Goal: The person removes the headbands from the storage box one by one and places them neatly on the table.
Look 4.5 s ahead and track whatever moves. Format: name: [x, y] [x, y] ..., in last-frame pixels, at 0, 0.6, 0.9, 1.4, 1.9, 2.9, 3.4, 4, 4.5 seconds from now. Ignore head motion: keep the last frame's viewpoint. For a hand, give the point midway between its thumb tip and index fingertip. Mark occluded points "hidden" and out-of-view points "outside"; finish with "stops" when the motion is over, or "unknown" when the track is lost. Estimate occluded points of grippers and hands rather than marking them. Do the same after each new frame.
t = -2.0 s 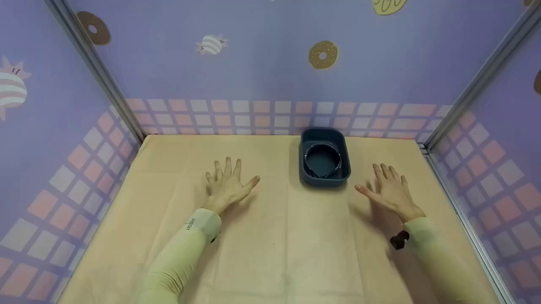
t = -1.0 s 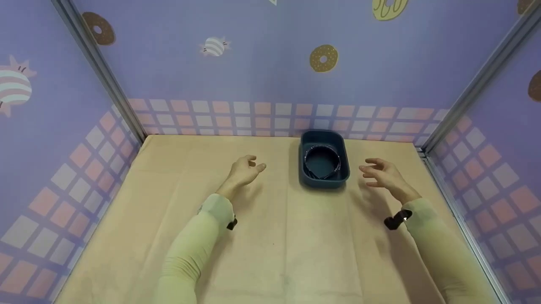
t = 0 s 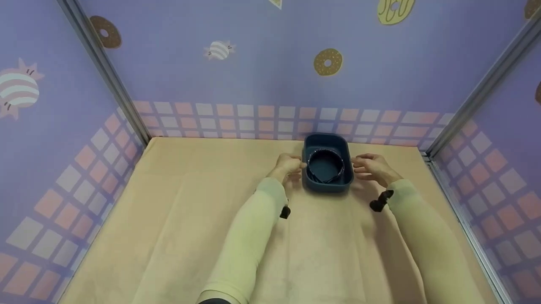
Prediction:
dark teal storage box: [327, 163] [326, 162] [326, 163] [325, 165] [320, 167] [305, 173] [293, 178] [276, 187] [264, 196]
left hand: [300, 158] [303, 162] [301, 161] [299, 163] [294, 166] [279, 173] [268, 178] [250, 188] [240, 197]
right hand: [351, 154] [345, 159] [347, 161] [345, 164] [339, 166] [325, 172] [313, 176] [297, 185] [288, 194]

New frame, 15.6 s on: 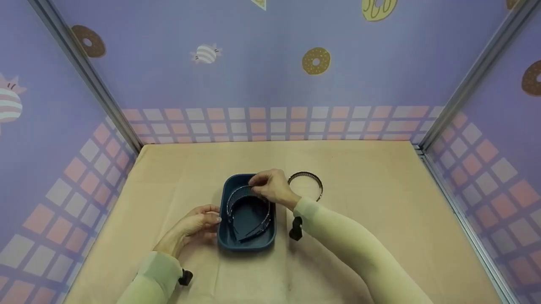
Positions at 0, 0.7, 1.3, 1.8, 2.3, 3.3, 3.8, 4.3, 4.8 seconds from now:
black toothed headband: [249, 186] [275, 176] [322, 169] [338, 176] [346, 170] stops
right hand: [249, 184] [273, 173] [320, 166] [337, 172] [343, 168] [336, 162] [310, 160] [275, 173] [246, 186]

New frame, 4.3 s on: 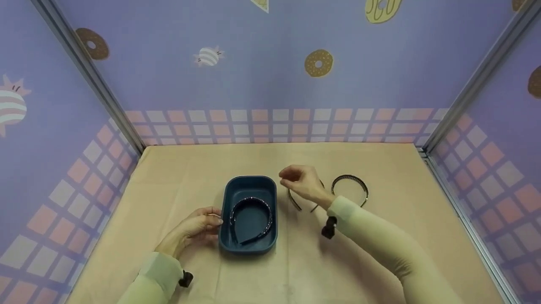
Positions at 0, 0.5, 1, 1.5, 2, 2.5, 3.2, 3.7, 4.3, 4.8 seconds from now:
black toothed headband: hidden hidden hidden [249, 199] [249, 199] [249, 200] [252, 185] [278, 174] [327, 180] [360, 184]
right hand: [277, 176] [248, 189] [237, 197] [239, 197] [239, 198] [238, 198] [245, 182] [268, 173] [314, 179] [345, 184]

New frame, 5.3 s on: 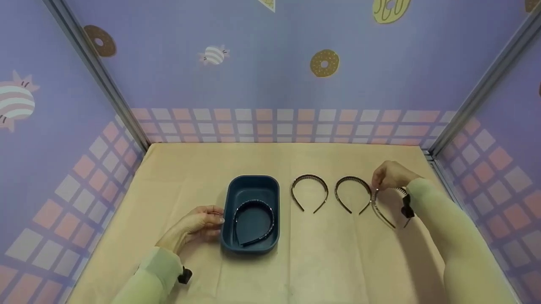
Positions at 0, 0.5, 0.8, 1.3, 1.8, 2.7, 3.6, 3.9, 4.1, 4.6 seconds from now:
right hand: [374, 185] [380, 180] [377, 177] [375, 174] [350, 167] [261, 185] [242, 198] stops

